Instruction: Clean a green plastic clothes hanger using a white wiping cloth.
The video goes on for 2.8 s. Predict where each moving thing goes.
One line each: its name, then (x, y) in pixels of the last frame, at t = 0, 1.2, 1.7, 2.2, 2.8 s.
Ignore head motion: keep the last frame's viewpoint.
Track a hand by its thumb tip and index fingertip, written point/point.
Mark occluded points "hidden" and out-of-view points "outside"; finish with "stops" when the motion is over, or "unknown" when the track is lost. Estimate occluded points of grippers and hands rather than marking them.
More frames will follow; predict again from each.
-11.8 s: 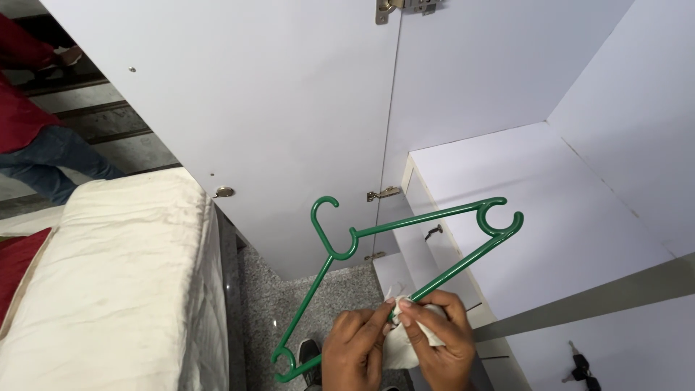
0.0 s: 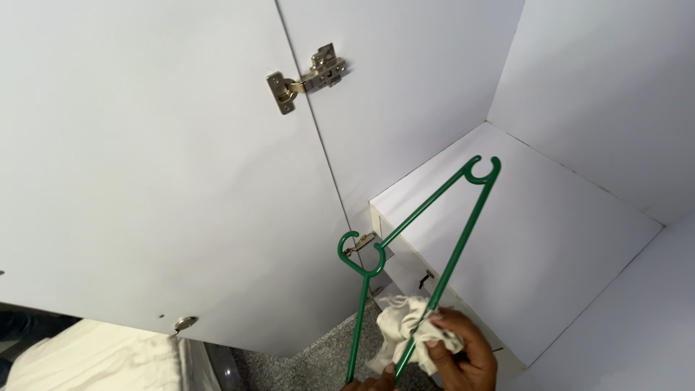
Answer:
white wiping cloth: (410, 332) (411, 334) (397, 318) (398, 313) (408, 334)
right hand: (435, 338)/(443, 315) (414, 325)/(425, 300) (404, 342)/(404, 310) (409, 330)/(403, 309) (417, 333)/(409, 316)

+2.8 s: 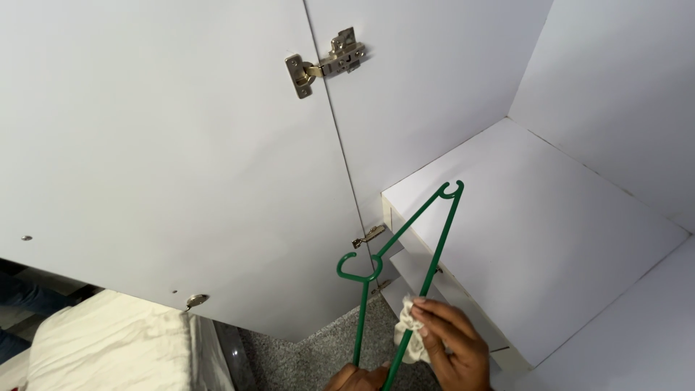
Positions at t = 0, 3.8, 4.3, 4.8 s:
green plastic clothes hanger: (400, 285) hidden (409, 284) (370, 284)
white wiping cloth: (412, 329) (344, 367) (407, 356) (377, 369)
right hand: (421, 329)/(414, 311) (350, 389)/(347, 366) (411, 376)/(408, 363) outside/(387, 384)

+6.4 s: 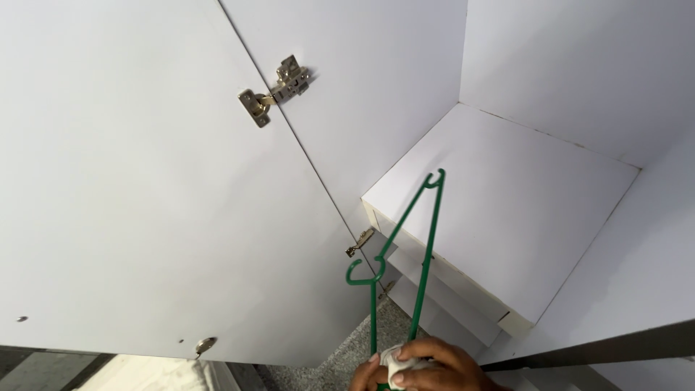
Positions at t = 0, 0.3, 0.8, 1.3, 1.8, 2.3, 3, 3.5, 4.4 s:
green plastic clothes hanger: (402, 280) (378, 272) (386, 275) (417, 252) (518, 288) (443, 265) (444, 254) (431, 258) (454, 264)
white wiping cloth: (400, 365) (394, 366) (416, 370) (418, 360) (399, 343) (383, 358) (404, 335) (395, 327) (416, 333)
left hand: (379, 379)/(373, 358) (382, 370)/(373, 357) (378, 365)/(358, 346) (405, 385)/(403, 375) outside/(392, 367) outside/(387, 355) (405, 384)/(402, 367) (406, 382)/(408, 370) (409, 387)/(398, 361)
right hand: (407, 387)/(405, 375) outside/(400, 387) outside/(425, 389) (420, 387)/(424, 381) (407, 355)/(398, 344) (385, 377)/(367, 365) (390, 364)/(384, 350) (404, 346)/(401, 325) (408, 332)/(403, 308)

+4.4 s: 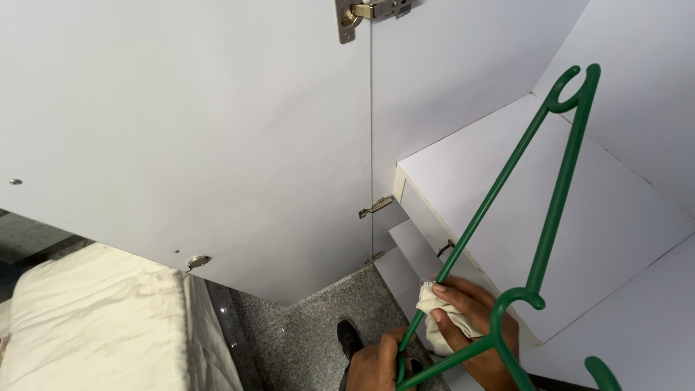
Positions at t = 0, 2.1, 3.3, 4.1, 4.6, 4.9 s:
green plastic clothes hanger: (494, 261) (439, 241) hidden hidden (456, 242) (455, 239)
white wiping cloth: (443, 318) (388, 266) (380, 270) (373, 271) (388, 254) (395, 238)
left hand: (409, 362)/(404, 335) (382, 329)/(392, 301) unknown
right hand: (433, 315)/(437, 290) (379, 270)/(381, 244) (367, 272)/(368, 258) (367, 276)/(370, 254) (379, 259)/(384, 238) (387, 244)/(395, 228)

